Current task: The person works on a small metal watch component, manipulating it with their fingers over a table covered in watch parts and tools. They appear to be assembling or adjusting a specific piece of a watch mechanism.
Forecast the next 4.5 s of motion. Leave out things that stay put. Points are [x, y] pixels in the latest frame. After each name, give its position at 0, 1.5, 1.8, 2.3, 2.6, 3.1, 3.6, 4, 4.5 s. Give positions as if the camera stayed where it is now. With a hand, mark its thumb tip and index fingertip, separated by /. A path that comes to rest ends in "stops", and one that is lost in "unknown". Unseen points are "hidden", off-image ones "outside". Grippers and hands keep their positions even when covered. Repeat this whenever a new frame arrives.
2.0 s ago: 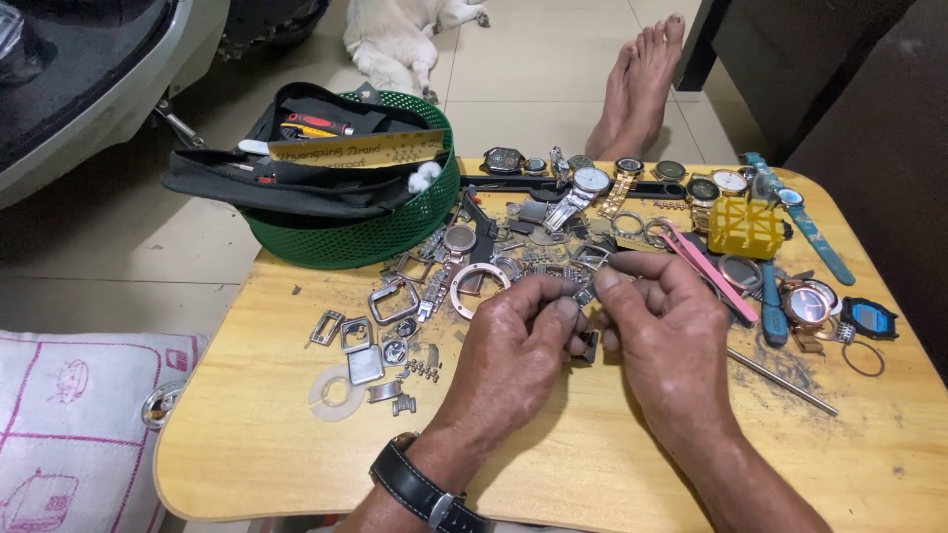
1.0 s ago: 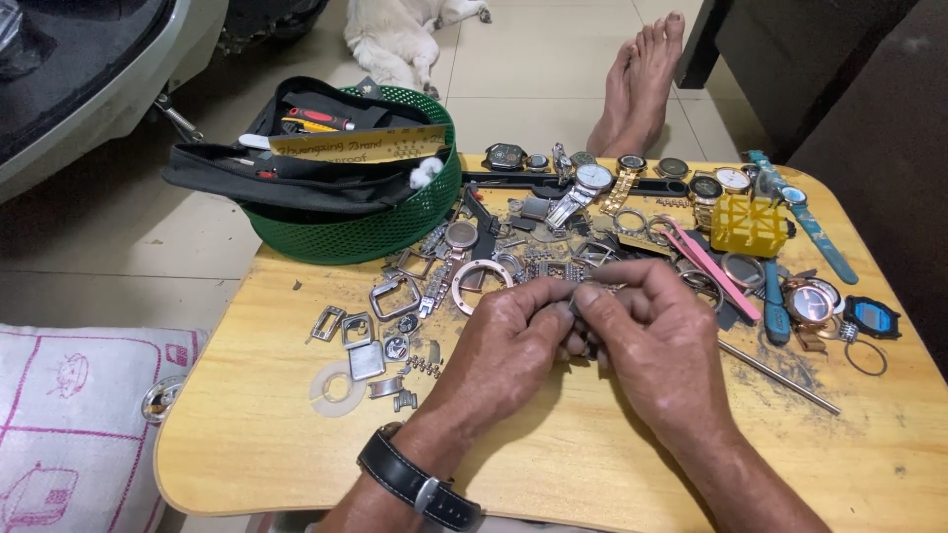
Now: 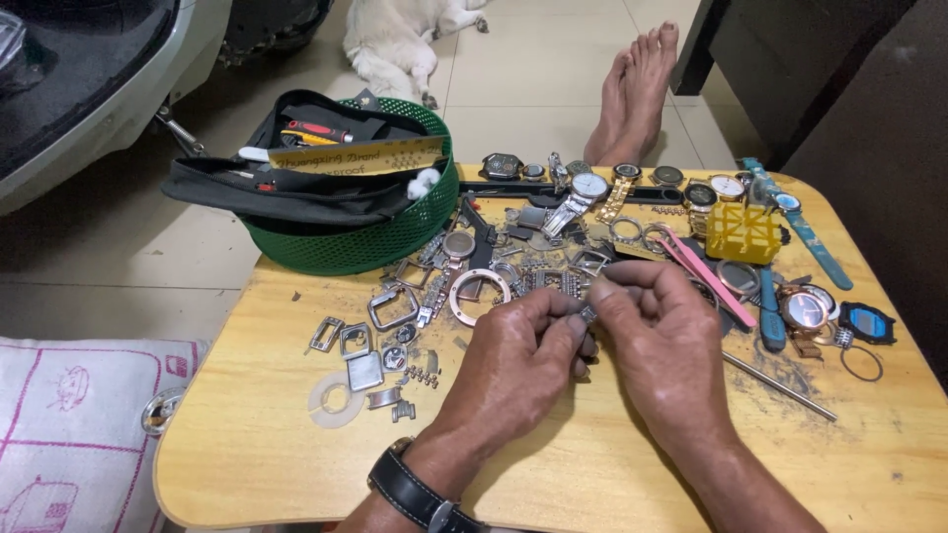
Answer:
left hand: [580, 333]/[592, 334] [571, 319]/[588, 313] stops

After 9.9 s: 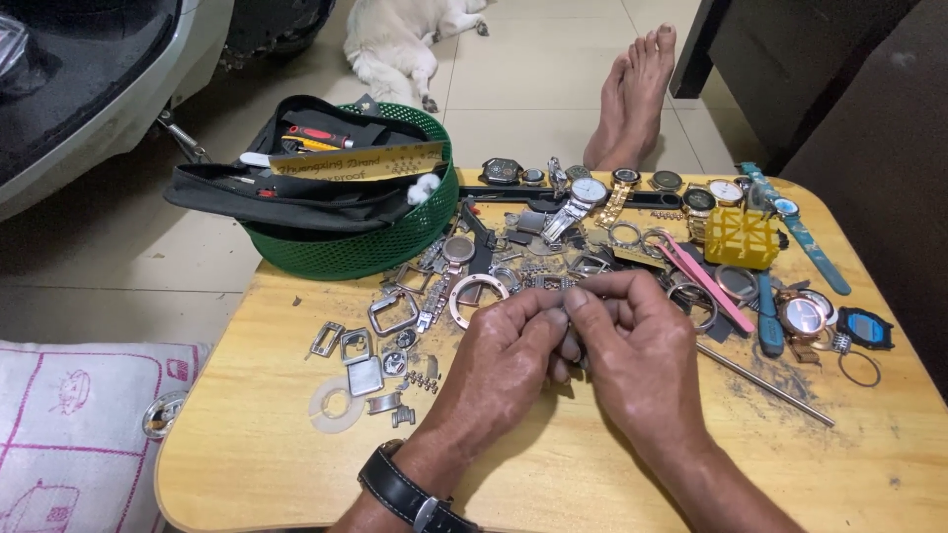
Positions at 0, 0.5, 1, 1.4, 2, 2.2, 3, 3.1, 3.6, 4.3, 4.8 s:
right hand: [576, 310]/[578, 294] [574, 307]/[585, 284] [577, 306]/[584, 290] [577, 306]/[584, 287] [595, 287]/[604, 277] [594, 290]/[601, 278] [574, 301]/[584, 280] [590, 287]/[602, 270] [584, 303]/[602, 280] [592, 290]/[596, 280] [591, 294]/[599, 281]

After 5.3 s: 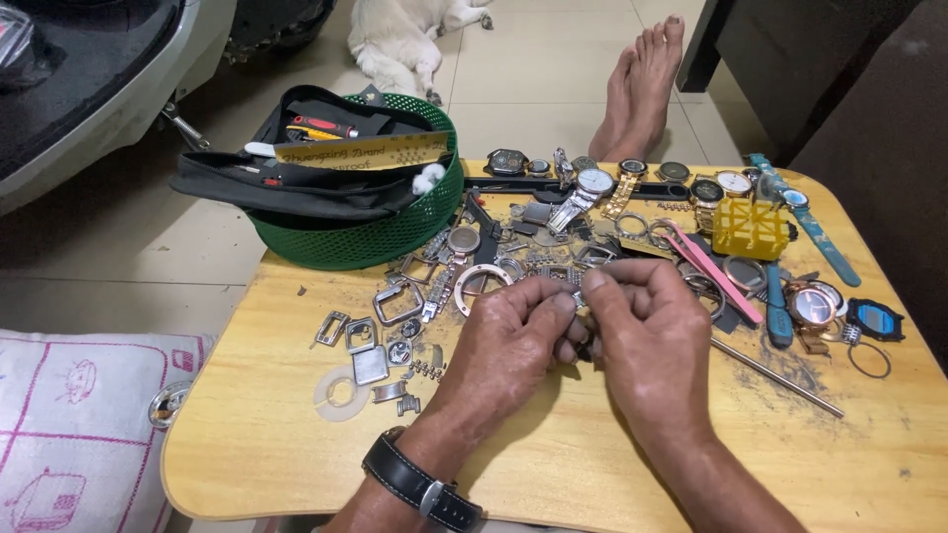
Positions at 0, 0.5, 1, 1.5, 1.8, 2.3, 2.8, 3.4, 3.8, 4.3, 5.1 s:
right hand: [592, 288]/[599, 278] [595, 289]/[608, 267] [589, 288]/[596, 279] [576, 307]/[586, 287] [582, 299]/[589, 286] [585, 297]/[597, 276] [580, 302]/[594, 280] [590, 290]/[597, 277] [586, 305]/[594, 284] [584, 301]/[593, 282] [587, 293]/[597, 275]

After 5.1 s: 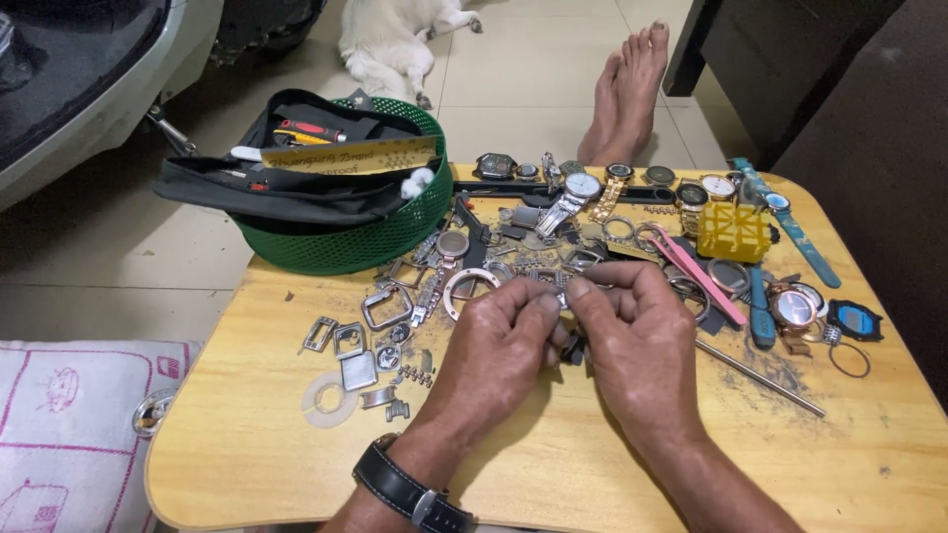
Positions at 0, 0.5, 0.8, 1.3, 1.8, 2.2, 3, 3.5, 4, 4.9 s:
right hand: [577, 295]/[588, 276] [575, 298]/[580, 281] [584, 280]/[592, 276] [573, 295]/[590, 272] [571, 306]/[575, 291] [581, 288]/[588, 278] [571, 301]/[578, 287] [573, 296]/[585, 278] [572, 294]/[579, 285] [586, 281]/[588, 279]

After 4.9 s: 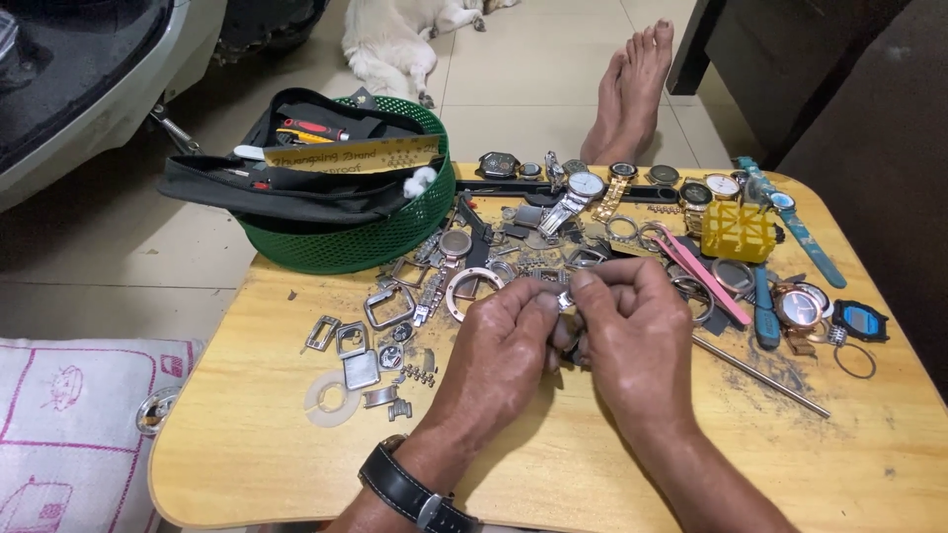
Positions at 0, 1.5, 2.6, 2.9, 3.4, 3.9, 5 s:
right hand: [588, 280]/[590, 278] [571, 283]/[582, 276] [568, 294]/[578, 286] [576, 290]/[588, 285] [571, 295]/[583, 291] [567, 308]/[577, 292] [576, 302]/[584, 276]

